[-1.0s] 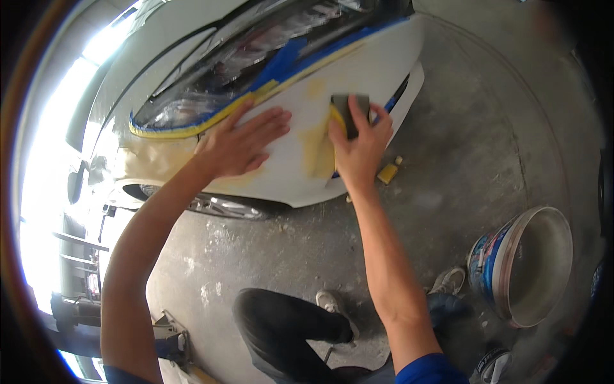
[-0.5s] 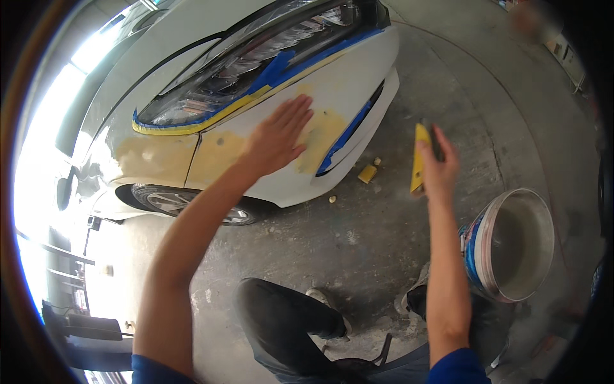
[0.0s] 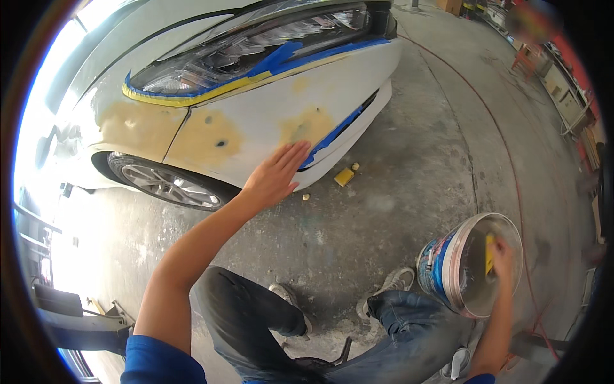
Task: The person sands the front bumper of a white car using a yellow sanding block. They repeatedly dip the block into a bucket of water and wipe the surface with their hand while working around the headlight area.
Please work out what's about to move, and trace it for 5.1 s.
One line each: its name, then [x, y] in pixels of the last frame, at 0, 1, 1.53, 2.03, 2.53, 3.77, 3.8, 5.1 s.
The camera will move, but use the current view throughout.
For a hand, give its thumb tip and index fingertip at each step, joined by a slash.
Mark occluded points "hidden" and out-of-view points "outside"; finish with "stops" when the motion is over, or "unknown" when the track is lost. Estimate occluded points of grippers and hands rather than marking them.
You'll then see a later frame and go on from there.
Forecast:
yellow sanding block with grey sandpaper: [490, 254] [376, 120] [304, 136] [291, 133] [428, 181] [432, 194] [413, 186] [339, 209]
left hand: [296, 183]/[304, 150] [254, 146]/[272, 121] [231, 135]/[253, 115] [228, 135]/[249, 117] [259, 146]/[273, 117] [286, 166]/[304, 143] [281, 169]/[299, 146] [330, 246]/[330, 192]
right hand: [489, 244]/[494, 235] [389, 148]/[371, 107] [301, 154]/[296, 131] [290, 156]/[282, 128] [423, 183]/[436, 156] [446, 221]/[431, 200] [426, 208]/[409, 187] [351, 197]/[337, 199]

